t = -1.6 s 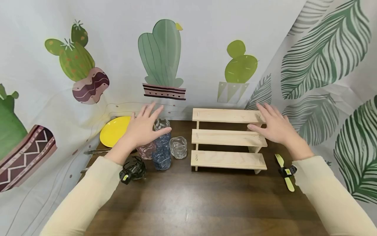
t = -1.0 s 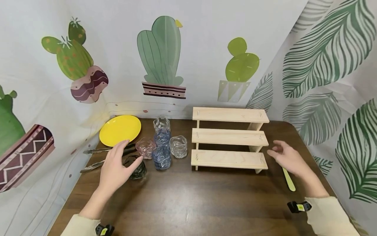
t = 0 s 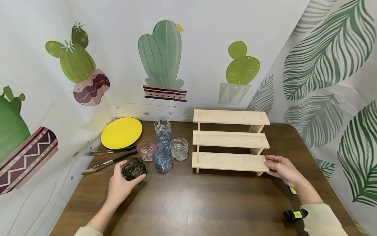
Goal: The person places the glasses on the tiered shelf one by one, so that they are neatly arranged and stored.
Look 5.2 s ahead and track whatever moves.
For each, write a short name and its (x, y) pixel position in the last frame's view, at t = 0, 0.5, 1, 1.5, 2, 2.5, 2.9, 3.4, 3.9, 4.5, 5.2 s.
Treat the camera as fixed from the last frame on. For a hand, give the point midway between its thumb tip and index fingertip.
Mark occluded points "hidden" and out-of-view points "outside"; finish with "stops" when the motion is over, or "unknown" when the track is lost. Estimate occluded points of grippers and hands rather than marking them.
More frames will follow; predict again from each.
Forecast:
dark smoky green glass: (134, 170) (133, 169) (131, 164) (142, 151) (170, 134) (213, 117) (241, 111) (253, 108) (250, 108) stops
left hand: (135, 169) (134, 168) (132, 163) (144, 150) (172, 133) (216, 116) (244, 109) (255, 107) (253, 106) (246, 105) (205, 119)

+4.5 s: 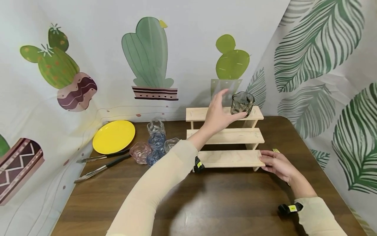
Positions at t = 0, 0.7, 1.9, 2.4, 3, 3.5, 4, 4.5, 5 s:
left hand: (238, 100) (197, 118) (154, 162) (156, 161) (157, 161) (159, 163) (159, 166) (159, 165) (160, 156)

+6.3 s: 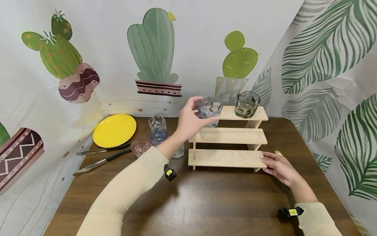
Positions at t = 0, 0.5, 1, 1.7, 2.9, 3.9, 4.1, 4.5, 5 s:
blue glass: (210, 111) (213, 104) stops
left hand: (211, 108) (214, 100) (215, 100) (202, 95) (145, 138) (141, 146) stops

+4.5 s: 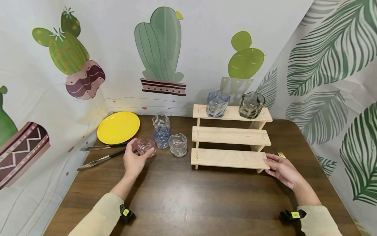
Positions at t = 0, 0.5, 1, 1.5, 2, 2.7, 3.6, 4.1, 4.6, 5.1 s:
pink glass: (145, 146) (144, 149) (145, 149) (164, 142) (201, 138) (242, 131) (252, 131) stops
left hand: (145, 144) (145, 146) (147, 147) (167, 142) (202, 138) (245, 130) (254, 128) (252, 128) (233, 131) (188, 135)

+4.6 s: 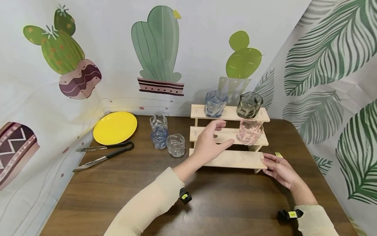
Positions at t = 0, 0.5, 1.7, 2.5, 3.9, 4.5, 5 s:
blue glass: (159, 138) (159, 138) (159, 137) (158, 136) (181, 131) (207, 129) (213, 129)
left hand: (231, 131) (186, 135) (158, 136) (160, 137) (183, 131) (209, 130) (215, 128)

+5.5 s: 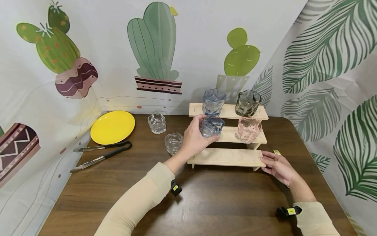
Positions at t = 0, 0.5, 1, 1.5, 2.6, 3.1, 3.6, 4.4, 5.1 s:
clear glass: (173, 144) (173, 144) (173, 144) (174, 143) (174, 143) (174, 146) (176, 151) (221, 156) (247, 155)
left hand: (213, 127) (205, 129) (185, 133) (176, 141) (176, 143) (176, 146) (179, 152) (223, 158) (248, 155)

